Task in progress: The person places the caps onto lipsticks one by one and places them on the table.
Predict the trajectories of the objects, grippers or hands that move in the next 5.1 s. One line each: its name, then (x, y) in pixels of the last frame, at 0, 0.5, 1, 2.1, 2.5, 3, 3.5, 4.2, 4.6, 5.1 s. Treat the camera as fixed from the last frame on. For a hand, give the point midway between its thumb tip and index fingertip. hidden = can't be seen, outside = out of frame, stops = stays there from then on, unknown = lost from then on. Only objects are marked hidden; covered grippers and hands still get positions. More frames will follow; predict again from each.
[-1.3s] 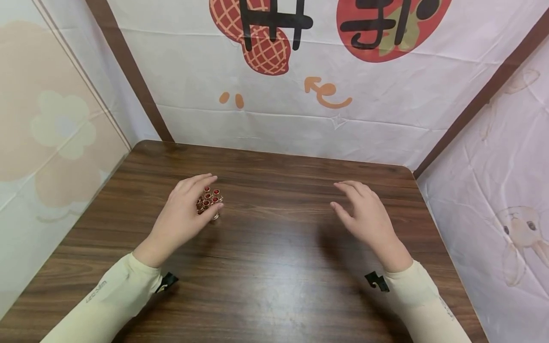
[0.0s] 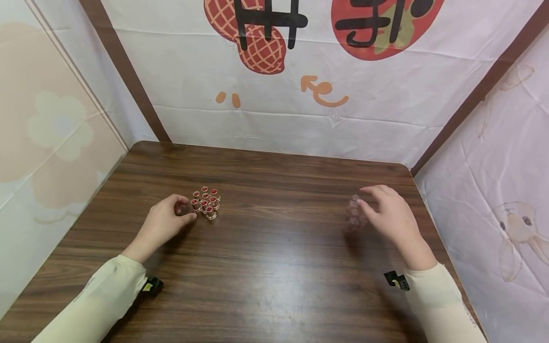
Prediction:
gold lipstick tube with red tip: (197, 207) (197, 207) (196, 207) (179, 196) (175, 188) (187, 185) (208, 185) (222, 188) (234, 187) (246, 188)
clear plastic lipstick cap: hidden (365, 208) (367, 208) (369, 205) (376, 204) (370, 198) (360, 195) (344, 192) (333, 191) (321, 191)
left hand: (182, 208) (184, 211) (187, 212) (169, 202) (165, 195) (173, 191) (191, 191) (208, 190) (220, 191) (231, 190)
right hand: (348, 195) (358, 202) (359, 207) (364, 204) (369, 201) (366, 195) (357, 195) (343, 191) (332, 190) (320, 191)

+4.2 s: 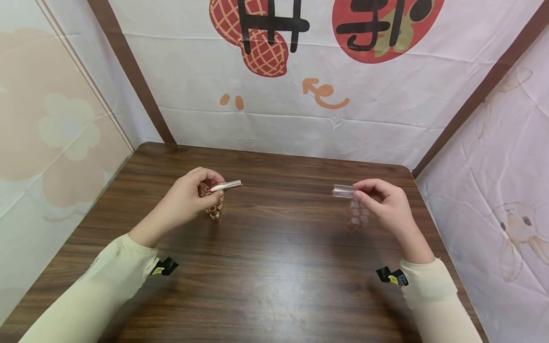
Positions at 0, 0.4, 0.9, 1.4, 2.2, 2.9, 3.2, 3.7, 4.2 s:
gold lipstick tube with red tip: (226, 187) (238, 186) (250, 187) (261, 188) (272, 195) (276, 193) (279, 192) (278, 190) (276, 188)
clear plastic lipstick cap: (345, 191) (334, 190) (322, 190) (308, 189) (297, 195) (292, 194) (291, 193) (291, 191) (288, 188)
left hand: (212, 189) (224, 190) (235, 190) (246, 191) (257, 198) (263, 195) (264, 194) stops
right hand: (344, 191) (333, 190) (321, 190) (308, 188) (295, 194) (290, 193) (290, 192) (290, 189) (287, 188)

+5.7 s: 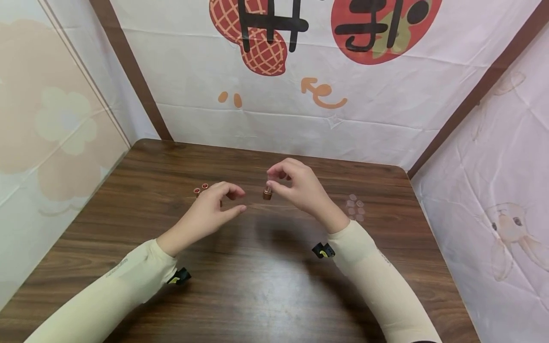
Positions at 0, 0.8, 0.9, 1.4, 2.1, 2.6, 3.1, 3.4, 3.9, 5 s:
gold lipstick tube with red tip: (268, 193) (259, 189) stops
clear plastic lipstick cap: (270, 185) (259, 183) stops
left hand: (234, 201) (207, 200) (205, 201) (198, 207) (194, 209) (194, 212) (192, 212) (192, 214) (193, 214) (197, 215)
right hand: (257, 180) (245, 179) (245, 180) (244, 181) (243, 184) (244, 180) (258, 180) (270, 180) (300, 182) (341, 195)

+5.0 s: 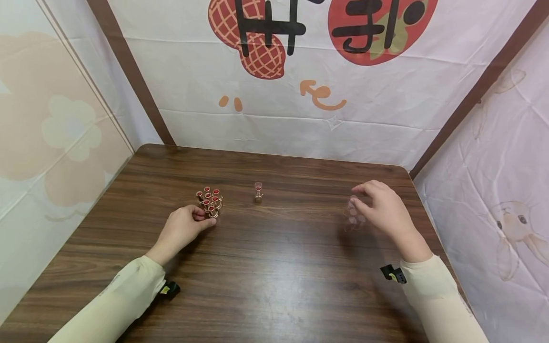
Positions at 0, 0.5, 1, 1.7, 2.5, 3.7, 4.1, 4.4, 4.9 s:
gold lipstick tube with red tip: (213, 213) (213, 213) (212, 213) (206, 217) (205, 207) (235, 201) (244, 203) (251, 204) (261, 205)
clear plastic lipstick cap: (352, 222) (352, 222) (352, 222) (351, 220) (350, 211) (321, 196) (314, 198) (304, 201) (296, 203)
left hand: (199, 218) (200, 220) (204, 220) (196, 221) (197, 212) (219, 205) (228, 207) (236, 207) (245, 208)
right hand: (341, 196) (338, 212) (337, 220) (339, 220) (335, 213) (318, 196) (311, 199) (303, 202) (294, 204)

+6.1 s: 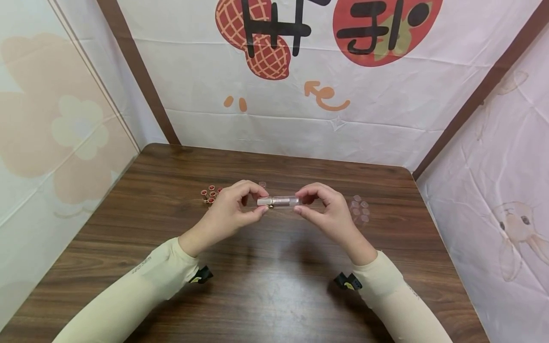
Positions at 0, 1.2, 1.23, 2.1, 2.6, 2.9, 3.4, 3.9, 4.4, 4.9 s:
gold lipstick tube with red tip: (271, 202) (271, 199) (271, 199) (272, 192) (274, 190) (277, 191) stops
clear plastic lipstick cap: (287, 202) (283, 195) (283, 195) (279, 184) stops
left hand: (256, 205) (257, 204) (257, 204) (250, 202) (239, 201) (234, 202) (225, 204) (213, 203) (200, 200) (195, 198)
right hand: (285, 203) (282, 195) (282, 195) (273, 181) (268, 178) (266, 182) (266, 183) (265, 184) stops

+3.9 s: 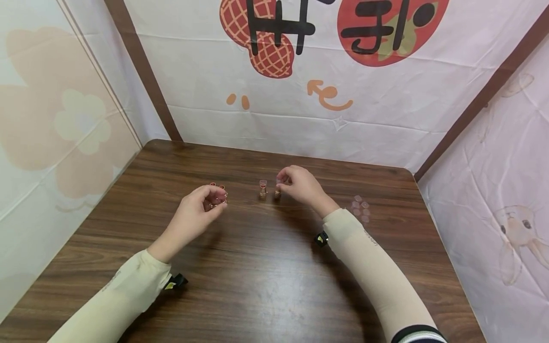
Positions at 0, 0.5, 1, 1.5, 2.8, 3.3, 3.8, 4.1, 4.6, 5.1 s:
gold lipstick tube with red tip: (207, 193) (207, 193) (207, 193) (207, 193) (207, 193) (207, 193) (208, 196) (206, 193) (197, 181) (208, 177)
left hand: (215, 200) (202, 198) (197, 195) (193, 191) (194, 197) (195, 199) (195, 200) (194, 198) (185, 186) (194, 184)
right hand: (267, 183) (267, 186) (268, 187) (277, 182) (338, 199) (350, 215) stops

